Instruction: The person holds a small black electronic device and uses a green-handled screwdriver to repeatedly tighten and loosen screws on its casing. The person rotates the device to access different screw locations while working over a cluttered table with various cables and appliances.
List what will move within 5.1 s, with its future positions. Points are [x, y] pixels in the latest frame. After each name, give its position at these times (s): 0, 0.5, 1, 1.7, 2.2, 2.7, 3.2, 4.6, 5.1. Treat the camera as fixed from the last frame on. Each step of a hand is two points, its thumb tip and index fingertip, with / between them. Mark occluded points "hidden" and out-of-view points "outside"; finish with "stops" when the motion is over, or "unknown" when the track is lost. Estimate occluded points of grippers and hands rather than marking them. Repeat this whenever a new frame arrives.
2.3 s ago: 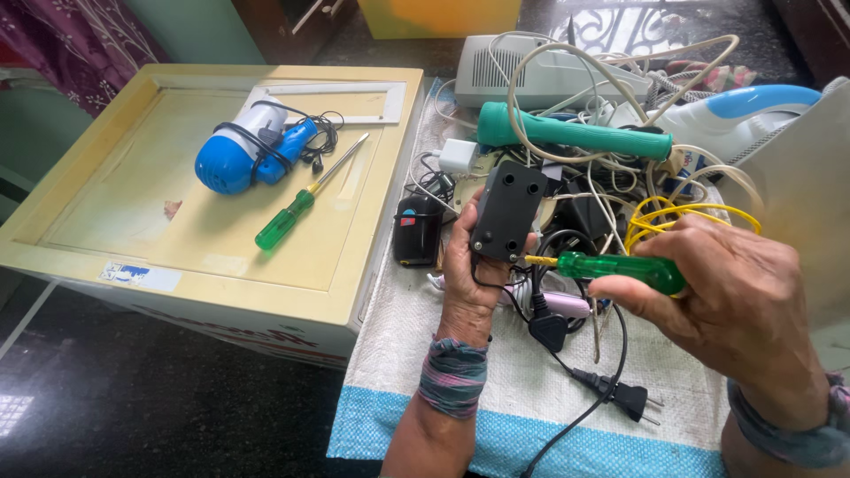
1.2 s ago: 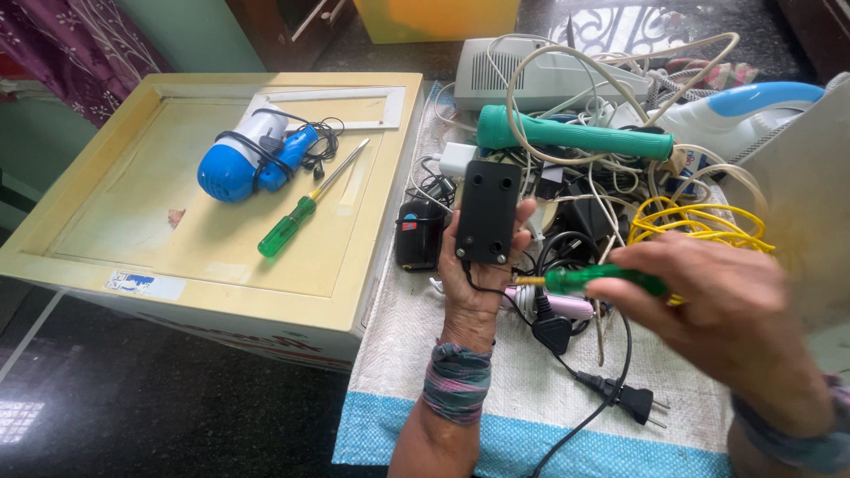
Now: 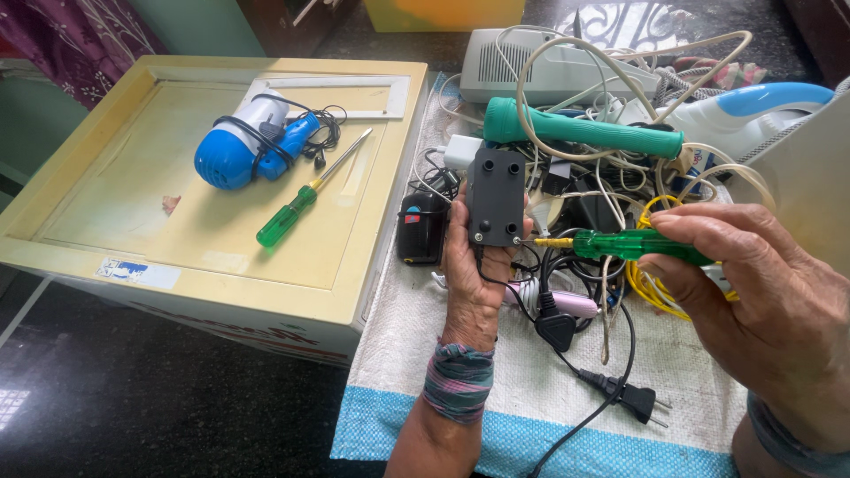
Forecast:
right hand: [642, 263]/[667, 217] [640, 263]/[664, 218] [637, 266]/[663, 221] [632, 269]/[662, 227] [633, 270]/[664, 224] [629, 266]/[657, 224] [641, 274]/[641, 218] [645, 282]/[635, 243] [633, 241]/[646, 215]

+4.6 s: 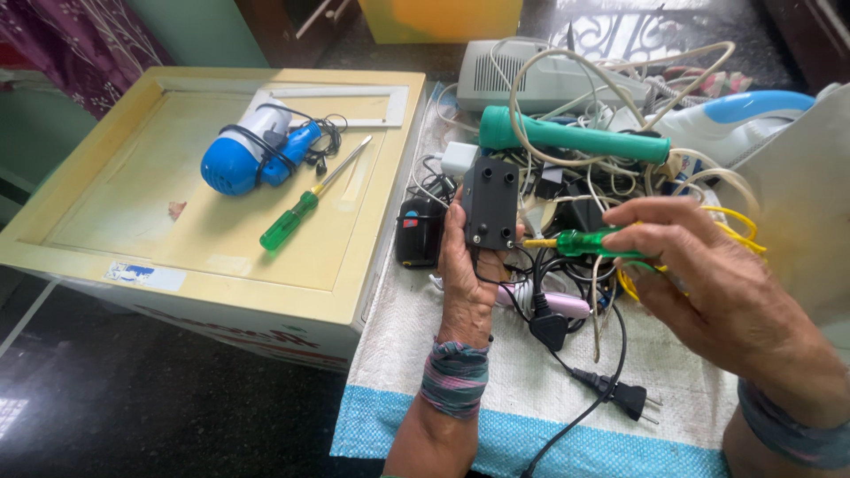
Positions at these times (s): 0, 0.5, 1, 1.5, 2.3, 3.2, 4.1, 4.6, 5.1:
right hand: [626, 279]/[616, 242] [616, 241]/[629, 216] [617, 273]/[614, 234] [616, 234]/[624, 215] [608, 252]/[639, 234] [616, 242]/[639, 223] [615, 245]/[647, 226] [627, 252]/[637, 213] [632, 269]/[660, 229]

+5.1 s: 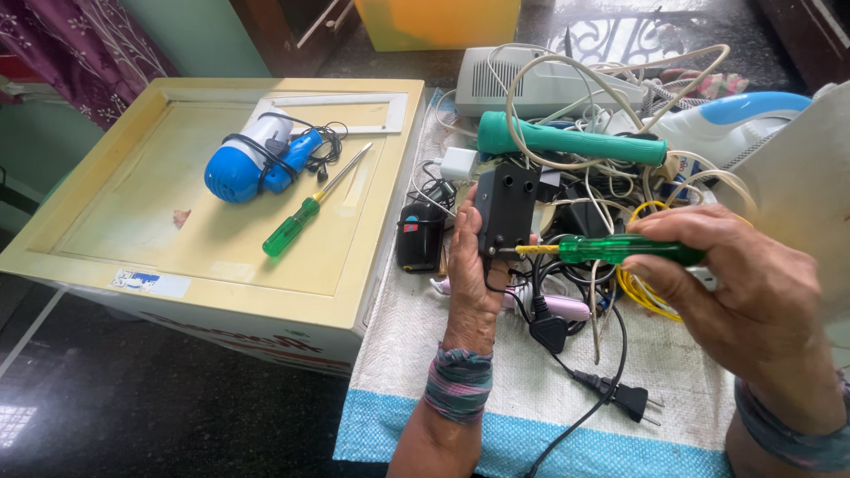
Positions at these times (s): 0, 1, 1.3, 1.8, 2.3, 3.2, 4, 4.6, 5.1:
small black electronic device: [505, 210] [506, 213] [507, 213] [509, 213] [510, 213] [502, 209] [486, 207] [487, 209] [501, 208]
green-handled screwdriver: [600, 250] [591, 254] [591, 253] [592, 255] [593, 254] [592, 268] [588, 254] [585, 274] [583, 276]
left hand: [468, 209]/[482, 182] [469, 208]/[486, 181] [470, 208]/[486, 182] [474, 208]/[488, 182] [474, 208]/[490, 181] [470, 208]/[473, 181] [455, 213]/[458, 180] [455, 207]/[462, 182] [456, 208]/[473, 180]
right hand: [629, 268]/[656, 228] [618, 280]/[634, 247] [617, 281]/[633, 248] [617, 282]/[634, 252] [617, 283]/[634, 252] [611, 271]/[633, 249] [614, 281]/[625, 242] [602, 307]/[601, 263] [604, 312]/[602, 266]

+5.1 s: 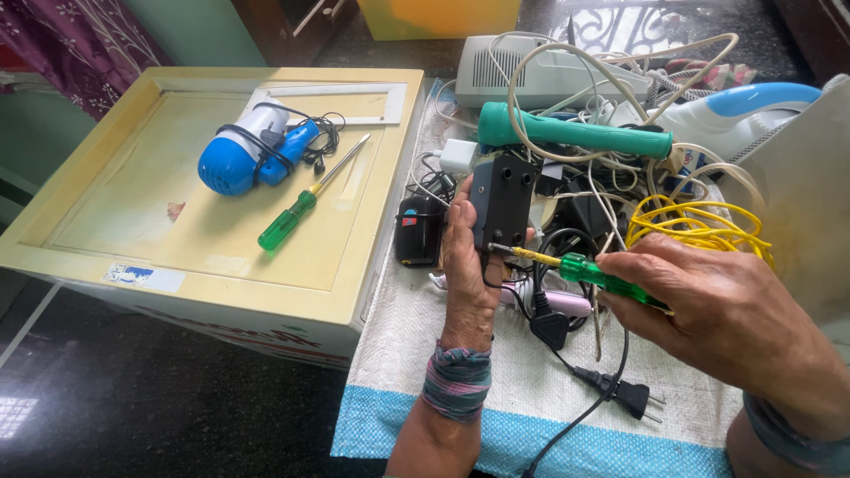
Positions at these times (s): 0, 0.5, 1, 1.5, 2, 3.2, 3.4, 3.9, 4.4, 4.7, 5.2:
small black electronic device: [502, 202] [497, 203] [480, 200] [484, 201] [487, 203] [487, 203] [487, 205] [510, 209] [508, 209] [507, 207] [491, 203]
green-handled screwdriver: [586, 272] [585, 276] [576, 270] [587, 267] [585, 272] [583, 275] [586, 282] [598, 277] [598, 290] [595, 294] [556, 250]
left hand: [456, 202]/[473, 174] [458, 202]/[471, 173] [445, 203]/[451, 175] [450, 204]/[456, 173] [454, 205]/[460, 171] [459, 207]/[458, 168] [456, 210]/[455, 166] [485, 212]/[484, 172] [484, 212]/[479, 171] [479, 211]/[479, 172] [458, 203]/[467, 174]
right hand: [607, 309]/[606, 262] [609, 307]/[606, 268] [582, 311]/[590, 254] [602, 291]/[605, 257] [594, 297]/[602, 261] [600, 295]/[609, 273] [594, 312]/[608, 270] [610, 299]/[615, 267] [615, 313]/[624, 281] [606, 319]/[612, 289] [576, 262]/[590, 241]

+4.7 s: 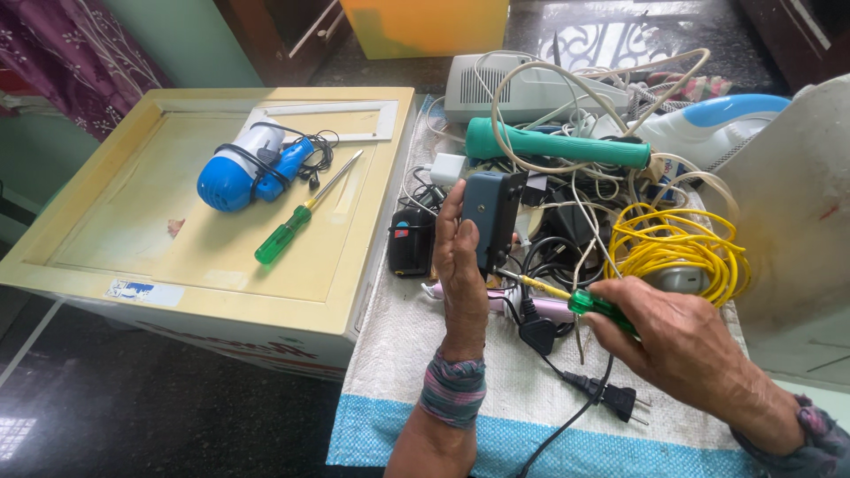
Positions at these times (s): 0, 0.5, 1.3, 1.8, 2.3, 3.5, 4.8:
green-handled screwdriver: [579, 301] [539, 260] [524, 235] [524, 219] [524, 200] [531, 215] [539, 213]
left hand: [466, 223]/[465, 186] [446, 217]/[454, 189] [442, 218]/[459, 195] [450, 216]/[463, 192] [452, 217]/[465, 193] [454, 220]/[486, 199] [448, 219]/[467, 197]
right hand: [590, 326]/[595, 296] [559, 271]/[571, 250] [577, 188]/[572, 174] [547, 224]/[533, 183] [526, 173]/[528, 133] [544, 230]/[547, 185] [544, 189]/[557, 174]

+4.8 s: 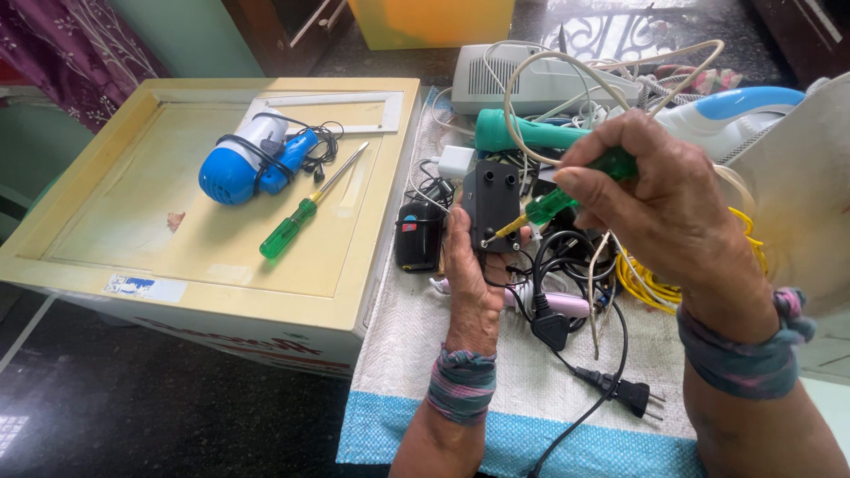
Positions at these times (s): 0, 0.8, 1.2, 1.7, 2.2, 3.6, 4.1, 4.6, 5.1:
small black electronic device: [491, 207] [485, 206] [475, 206] [483, 208] [481, 213] [483, 214] [485, 212] [477, 212] [473, 213]
green-handled screwdriver: [555, 202] [543, 199] [538, 210] [539, 212] [572, 209] [550, 216] [555, 211] [556, 216] [550, 218]
left hand: [455, 210]/[474, 188] [450, 207]/[475, 191] [442, 214]/[463, 198] [451, 212]/[470, 190] [461, 215]/[491, 203] [448, 215]/[487, 199] [450, 216]/[488, 198] [444, 216]/[486, 202] [440, 213]/[478, 199]
right hand: [561, 177]/[574, 162] [550, 191]/[566, 158] [561, 223]/[547, 179] [561, 197]/[560, 155] [587, 212]/[597, 166] [559, 229]/[572, 180] [572, 216]/[591, 165] [562, 194]/[584, 173] [567, 239]/[566, 191]

